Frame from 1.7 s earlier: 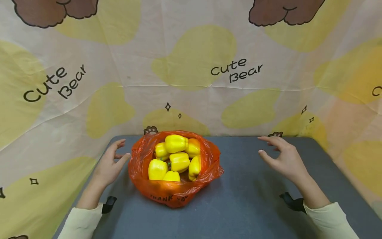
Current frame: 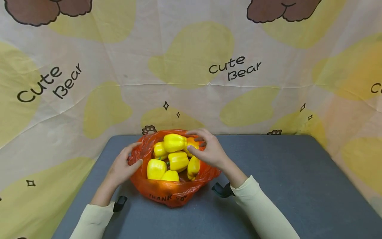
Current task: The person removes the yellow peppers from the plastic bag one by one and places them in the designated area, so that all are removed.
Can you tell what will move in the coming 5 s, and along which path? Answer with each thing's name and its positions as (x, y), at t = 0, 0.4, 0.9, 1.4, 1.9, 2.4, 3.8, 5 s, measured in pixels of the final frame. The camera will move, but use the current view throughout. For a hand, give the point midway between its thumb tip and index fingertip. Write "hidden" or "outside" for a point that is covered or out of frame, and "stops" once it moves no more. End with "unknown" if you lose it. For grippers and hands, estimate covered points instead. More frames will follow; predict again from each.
yellow bell pepper: (175, 143) (175, 143) (175, 143) (175, 143) (174, 142) (175, 143) (182, 141) (220, 131)
right hand: (184, 142) (177, 143) (175, 144) (174, 143) (173, 143) (173, 143) (182, 142) (223, 132)

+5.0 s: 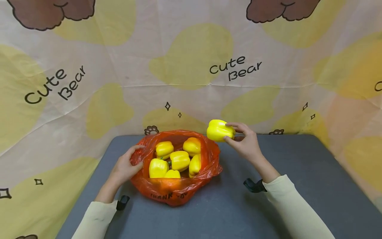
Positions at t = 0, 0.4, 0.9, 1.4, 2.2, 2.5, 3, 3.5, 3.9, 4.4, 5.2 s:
yellow bell pepper: (220, 131) (232, 134) (236, 143) (236, 149) (238, 150) stops
right hand: (223, 132) (236, 135) (240, 143) (240, 148) (241, 149) (242, 149) (244, 146) (242, 141) (235, 136) (220, 131) (194, 137)

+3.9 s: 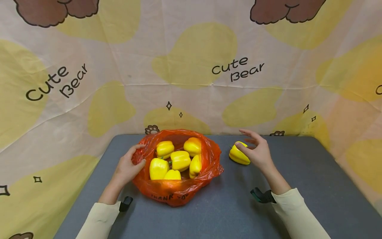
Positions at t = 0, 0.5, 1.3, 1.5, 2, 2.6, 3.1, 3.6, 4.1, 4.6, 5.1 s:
right hand: (236, 137) (222, 131) (196, 137) (188, 142) (176, 149) (171, 155) (171, 158) (169, 159) stops

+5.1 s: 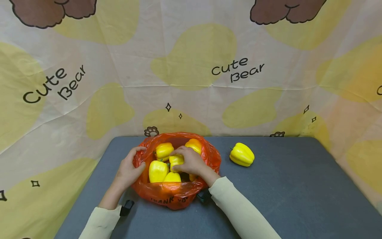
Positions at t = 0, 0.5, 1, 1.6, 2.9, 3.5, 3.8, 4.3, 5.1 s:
yellow bell pepper: (178, 163) (178, 161) (179, 160) (189, 156) (217, 148) (234, 149) (246, 149) (263, 154) (270, 161)
right hand: (168, 162) (168, 160) (172, 157) (182, 153) (210, 144) (229, 144) (239, 145) (257, 148) (264, 155)

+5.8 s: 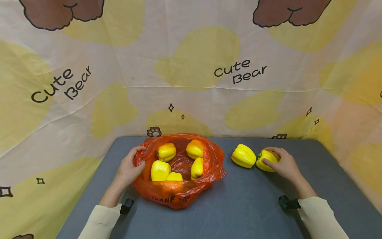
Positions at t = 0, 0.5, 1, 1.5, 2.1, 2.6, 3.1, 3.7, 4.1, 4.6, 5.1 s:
right hand: (262, 155) (262, 153) (256, 146) (243, 144) (217, 142) (201, 143) (182, 150) (168, 164) (165, 174) (166, 174) (165, 179)

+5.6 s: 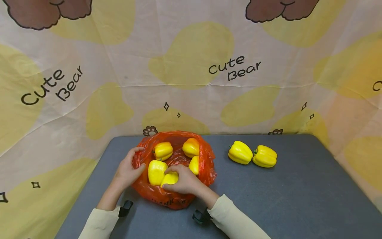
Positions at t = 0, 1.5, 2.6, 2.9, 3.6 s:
yellow bell pepper: (171, 181) (182, 162) (221, 151) (228, 155) (232, 162)
right hand: (161, 181) (175, 155) (217, 145) (224, 148) (225, 156)

